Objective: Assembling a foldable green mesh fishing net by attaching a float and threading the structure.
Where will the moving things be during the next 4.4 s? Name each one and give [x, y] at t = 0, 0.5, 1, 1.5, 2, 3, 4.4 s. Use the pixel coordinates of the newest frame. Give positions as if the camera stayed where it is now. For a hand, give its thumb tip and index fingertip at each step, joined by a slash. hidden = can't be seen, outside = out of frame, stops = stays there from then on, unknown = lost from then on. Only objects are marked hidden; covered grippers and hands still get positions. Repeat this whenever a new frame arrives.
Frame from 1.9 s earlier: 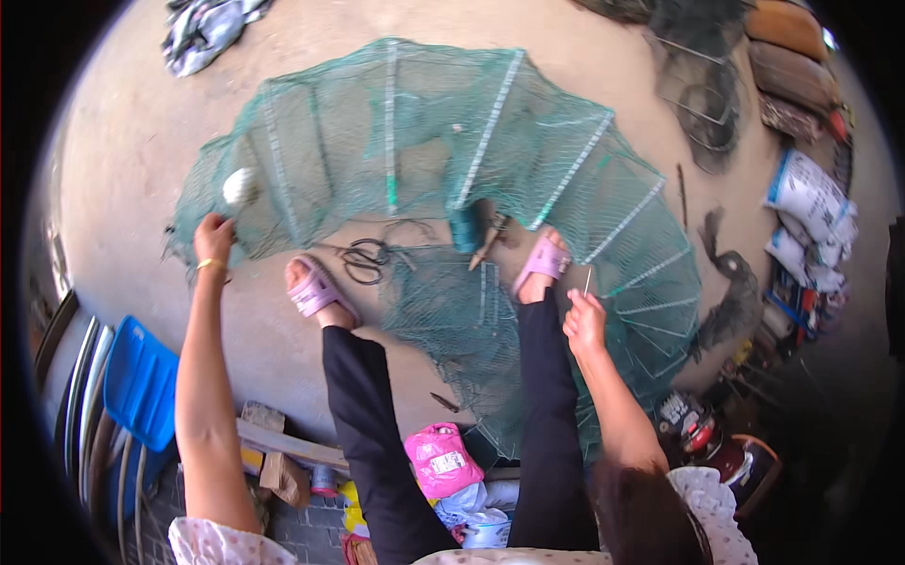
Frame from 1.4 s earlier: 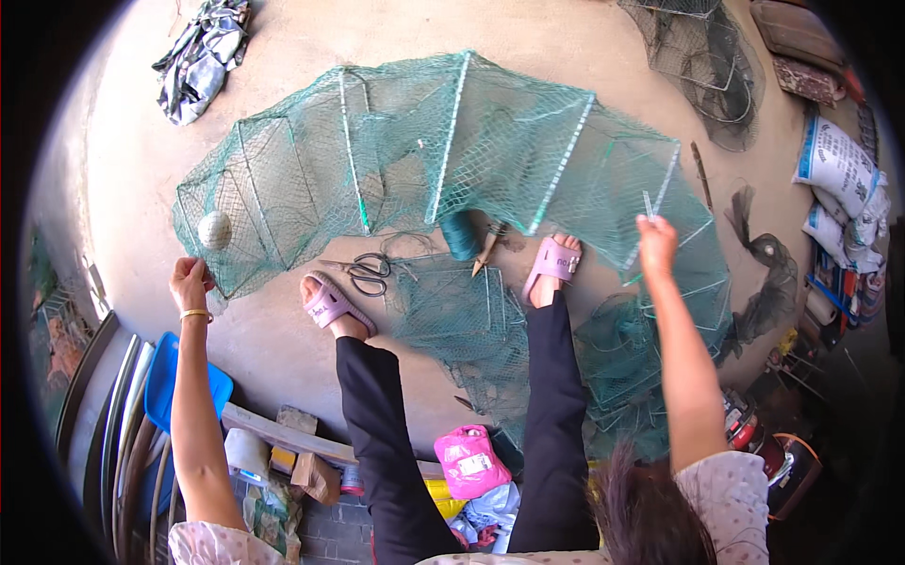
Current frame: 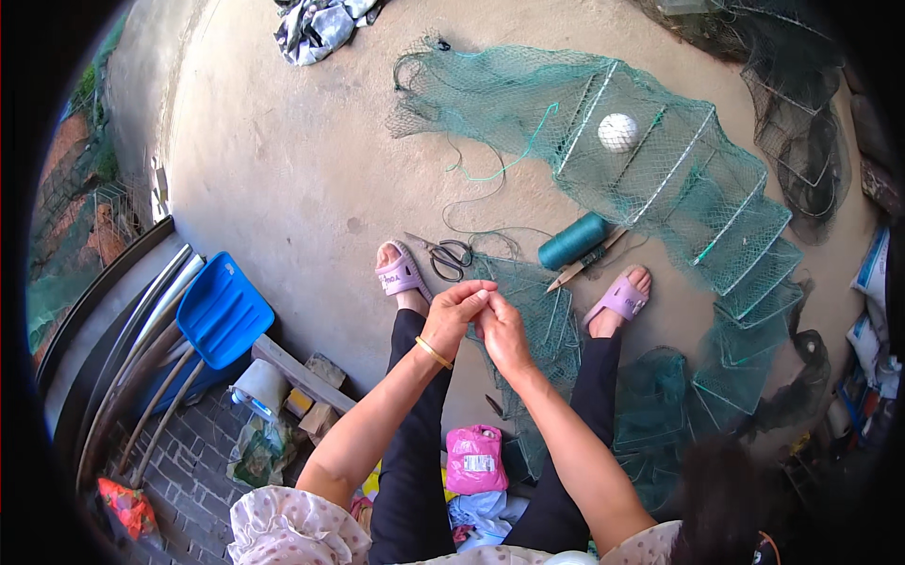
light green mesh net trap with white float: [679, 177] [679, 177] [679, 177] [679, 177] [679, 177] [679, 177] [748, 297]
thin white stick: [656, 328] [481, 301] [616, 257] [607, 254] [551, 295] [354, 320] hidden
spool of teal twine: [573, 242] [573, 242] [574, 240] [565, 256] [513, 282] [334, 309] [325, 282]
left hand: [482, 292]/[491, 289] [436, 286]/[441, 286] [540, 251]/[532, 258] [534, 240]/[525, 252] [485, 252]/[486, 252] [315, 286]/[315, 284] [518, 106]/[513, 111]
right hand: [484, 298]/[475, 304] [491, 323]/[484, 327] [617, 277]/[615, 265] [634, 255]/[622, 249] [577, 308]/[571, 302] [368, 318]/[372, 309] [738, 341]/[743, 348]

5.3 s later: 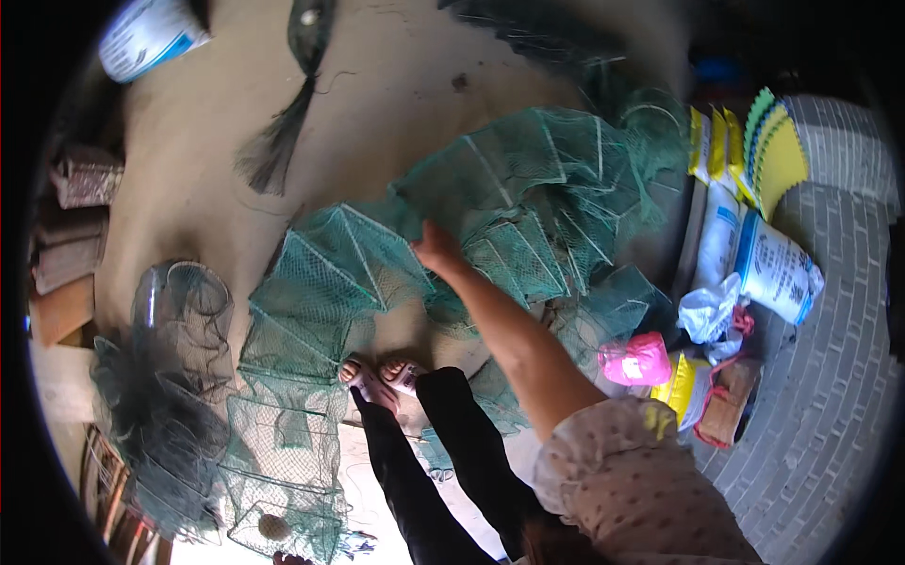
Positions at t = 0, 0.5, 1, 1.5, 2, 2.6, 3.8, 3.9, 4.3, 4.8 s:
light green mesh net trap with white float: [382, 254] [421, 272] [323, 211] outside outside [593, 116] [523, 76] stops
left hand: [277, 557]/[282, 552] outside unknown
right hand: [412, 240]/[428, 225] [301, 468]/[323, 453] unknown

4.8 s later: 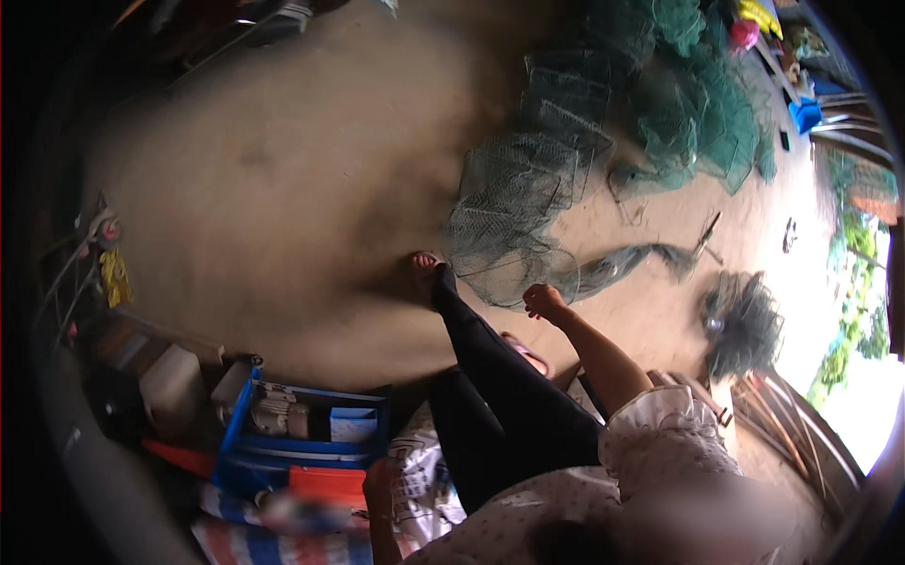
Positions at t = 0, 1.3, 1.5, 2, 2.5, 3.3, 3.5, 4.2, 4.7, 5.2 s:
dark green mesh net trap with white float: [534, 177] [436, 211] [434, 208] [448, 218] [424, 217] [440, 207] [442, 197] [604, 183] [441, 129] [420, 209]
left hand: [390, 466]/[389, 460] [358, 288]/[358, 280] [383, 285]/[385, 276] [406, 349]/[427, 310] [382, 298]/[392, 270] [385, 267]/[400, 266] [333, 226]/[352, 183] [379, 228]/[390, 224] [70, 380]/[69, 360] [272, 295]/[277, 274]
right hand: [529, 295]/[528, 305] [473, 363]/[494, 362] [456, 342]/[460, 342] [457, 338]/[451, 334] [479, 348]/[472, 347] [409, 312]/[435, 279] [414, 274]/[427, 263] [803, 213]/[790, 176] [439, 122]/[438, 105] [299, 295]/[316, 290]

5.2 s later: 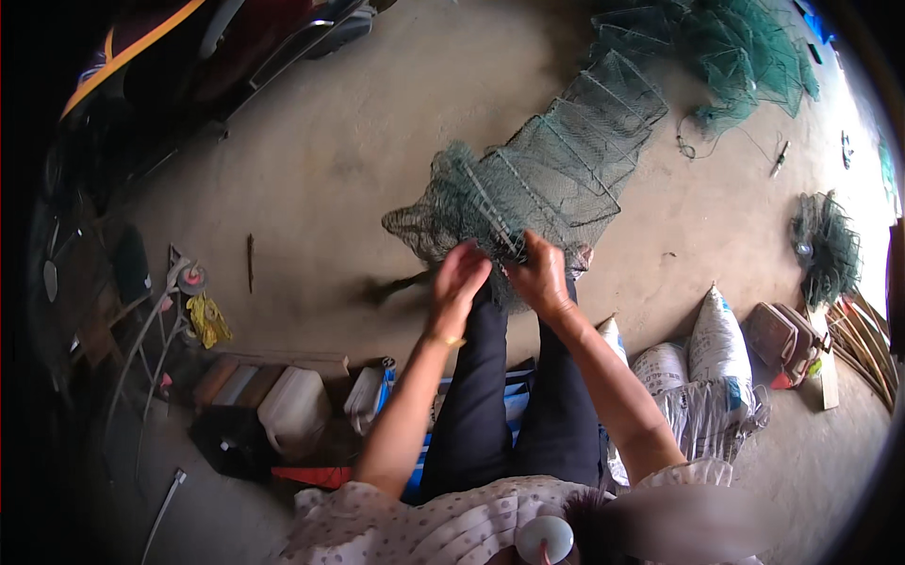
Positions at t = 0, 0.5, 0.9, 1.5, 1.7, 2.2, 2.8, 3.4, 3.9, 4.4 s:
dark green mesh net trap with white float: [537, 177] [546, 192] [545, 178] [554, 176] [549, 186] [552, 187] [547, 179] [560, 180] [570, 179] [546, 195]
left hand: [472, 267]/[465, 248] [441, 262]/[438, 263] [457, 235]/[454, 236] [499, 221]/[495, 226] [496, 242]/[493, 245] [506, 240]/[507, 247] [506, 240]/[502, 244] [515, 239]/[510, 241] [506, 247]/[501, 247] [502, 254]/[492, 247]
right hand: [501, 262]/[518, 253] [556, 232]/[557, 225] [544, 208]/[547, 200] [517, 241]/[514, 231] [548, 220]/[553, 205] [525, 248]/[521, 243] [531, 249]/[525, 241] [537, 249]/[533, 242] [532, 249]/[531, 247] [548, 218]/[547, 213]

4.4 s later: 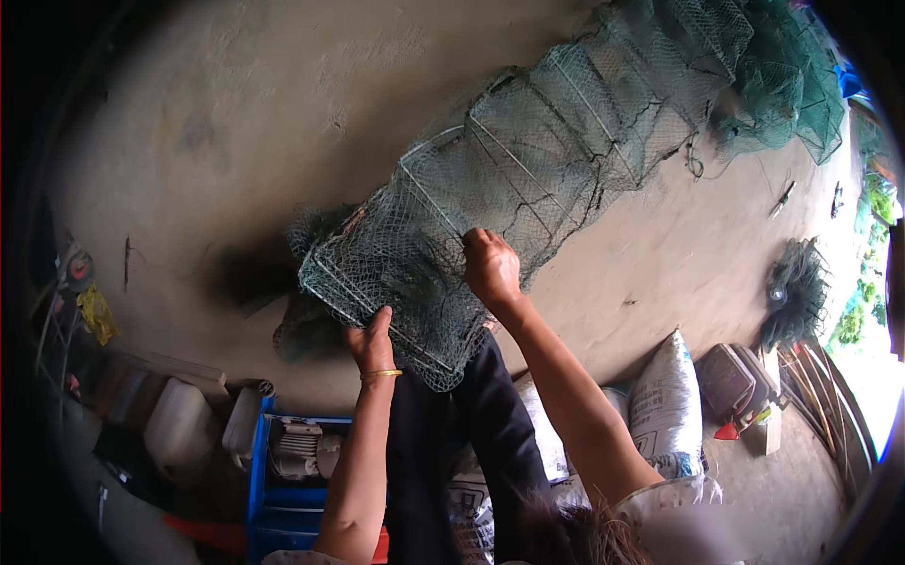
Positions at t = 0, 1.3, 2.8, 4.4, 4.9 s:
dark green mesh net trap with white float: [474, 212] [471, 198] [441, 199] [429, 222] [438, 225]
left hand: [385, 307]/[370, 292] [399, 295]/[384, 278] [380, 299]/[364, 287] [391, 302]/[372, 286] [403, 297]/[375, 278]
right hand: [471, 254]/[470, 245] [428, 329]/[420, 312] [428, 285]/[432, 265] [458, 248]/[457, 240] [456, 313]/[445, 292]

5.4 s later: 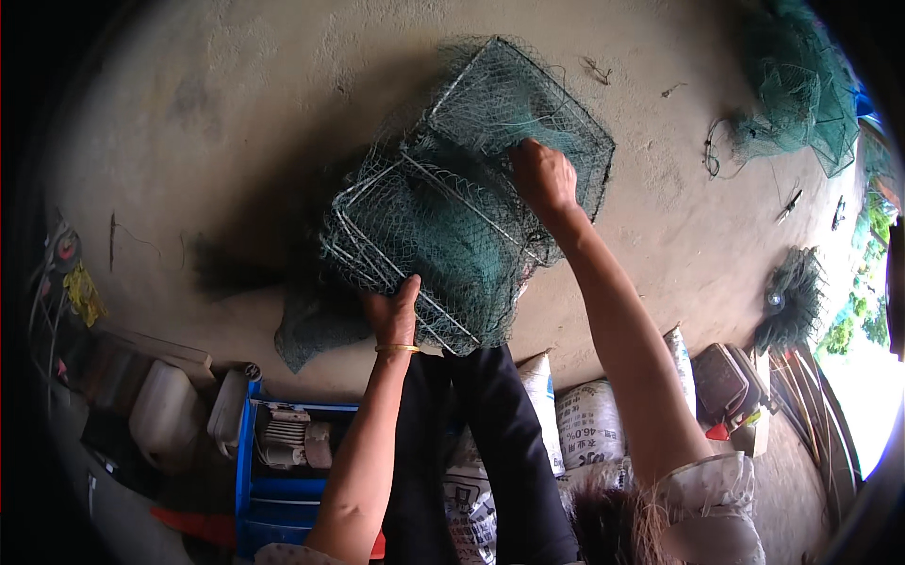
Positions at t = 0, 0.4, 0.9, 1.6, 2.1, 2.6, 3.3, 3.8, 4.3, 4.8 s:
dark green mesh net trap with white float: [460, 205] [461, 206] [449, 215] [442, 230] [452, 233] [475, 238] [414, 222] [425, 242] [401, 502] outside
left hand: [417, 278]/[379, 253] [421, 276]/[391, 252] [420, 271]/[397, 252] [420, 275]/[391, 253] [461, 285]/[422, 240] [443, 254]/[439, 252] [449, 267]/[403, 234] [422, 271]/[393, 249] outside unknown
right hand: [509, 158]/[520, 151] [517, 160]/[524, 120] [480, 232]/[493, 170] [539, 240]/[549, 185] [541, 275]/[542, 241] [540, 265]/[547, 230] [427, 288]/[442, 248] [467, 323]/[469, 281] unknown

